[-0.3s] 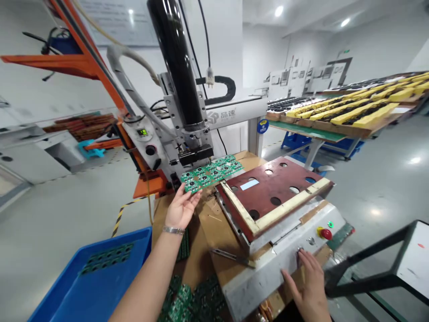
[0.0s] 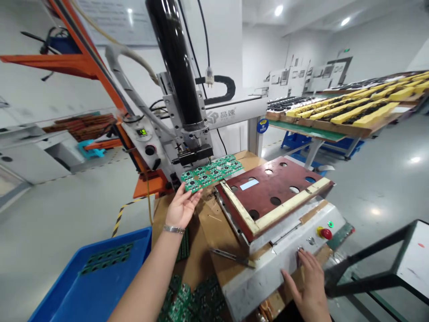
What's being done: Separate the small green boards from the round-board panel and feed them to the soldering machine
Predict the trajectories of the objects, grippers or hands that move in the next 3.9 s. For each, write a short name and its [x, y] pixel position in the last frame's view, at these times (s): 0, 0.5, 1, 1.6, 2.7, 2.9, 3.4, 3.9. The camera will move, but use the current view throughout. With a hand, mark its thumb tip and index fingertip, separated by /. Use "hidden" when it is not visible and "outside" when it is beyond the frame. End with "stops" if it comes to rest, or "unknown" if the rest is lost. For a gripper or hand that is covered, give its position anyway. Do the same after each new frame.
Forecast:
green panel of round circuit boards: [212, 174] [213, 171] [211, 174] [203, 181] [204, 179] [203, 178] [201, 180] [200, 181]
left hand: [192, 191]/[186, 182] [193, 189]/[187, 181] [191, 192]/[186, 184] [182, 201]/[177, 192] [182, 200]/[176, 190] [182, 198]/[176, 189] [179, 201]/[174, 191] [178, 203]/[173, 193]

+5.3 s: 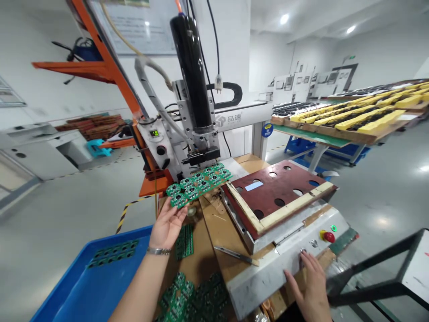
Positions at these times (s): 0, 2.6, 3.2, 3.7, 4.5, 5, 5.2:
green panel of round circuit boards: [200, 185] outside outside outside outside outside outside
left hand: [177, 207]/[172, 197] outside outside outside outside outside outside

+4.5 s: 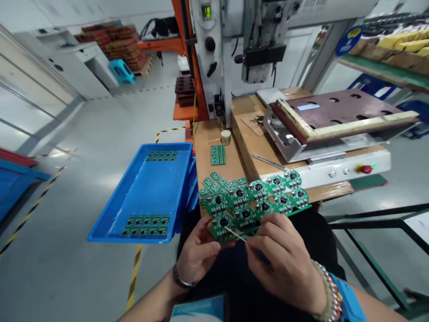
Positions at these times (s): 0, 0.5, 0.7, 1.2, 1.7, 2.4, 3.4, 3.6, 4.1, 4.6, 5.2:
wooden toothpick: [237, 235] [237, 234] [240, 232] [238, 231] [236, 235] [240, 231] [242, 239] [256, 230] [257, 226] [256, 224] [254, 230]
left hand: [219, 244]/[212, 214] [218, 245]/[212, 215] [218, 245]/[212, 216] [220, 247]/[214, 215] [219, 246]/[213, 216] [219, 248]/[214, 217] [214, 246]/[207, 217] [211, 246]/[203, 218] stops
right hand: [251, 243]/[248, 251] [251, 242]/[250, 250] [253, 242]/[253, 250] [252, 240]/[251, 248] [249, 242]/[248, 251] [254, 239]/[253, 248] [259, 248]/[256, 258] [271, 241]/[268, 248] [271, 236]/[269, 243] [269, 234]/[268, 239] [268, 238]/[268, 246]

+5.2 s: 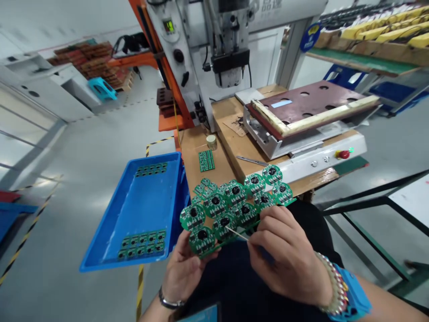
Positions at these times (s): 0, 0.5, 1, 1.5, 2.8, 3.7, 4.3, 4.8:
green panel of round circuit boards: [237, 208] [235, 208] [234, 208] [231, 211] stops
wooden toothpick: [238, 234] [239, 232] [241, 233] [258, 224] [258, 222] [258, 223] [253, 227] [259, 221]
left hand: [198, 258]/[188, 232] [195, 257]/[186, 231] [194, 256]/[186, 230] [188, 259]/[181, 233] [187, 259]/[178, 233] stops
right hand: [252, 241]/[252, 249] [254, 239]/[253, 247] [256, 241]/[256, 251] [273, 232]/[271, 240] [274, 229]/[273, 239] [272, 233]/[272, 241] [268, 234]/[270, 244] [274, 230]/[274, 240]

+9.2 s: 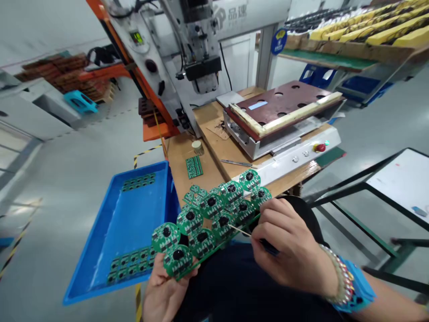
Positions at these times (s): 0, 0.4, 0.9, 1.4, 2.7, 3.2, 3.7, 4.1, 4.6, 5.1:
green panel of round circuit boards: [214, 222] [216, 223] [217, 224] [213, 220] [206, 227] stops
wooden toothpick: [241, 231] [238, 233] [241, 227] [242, 230] [255, 219] [257, 218] [258, 217] [258, 219] [258, 219] [253, 224]
left hand: [174, 278]/[164, 251] [176, 278]/[166, 254] [174, 279]/[165, 254] [169, 273]/[159, 249] [157, 276]/[151, 247] unknown
right hand: [256, 235]/[256, 246] [253, 237]/[253, 248] [256, 232]/[256, 243] [258, 237]/[258, 247] [271, 226]/[271, 232] [273, 226]/[274, 233] [274, 223]/[273, 230] [275, 227]/[275, 234] [274, 227]/[273, 235] [271, 230]/[268, 238]

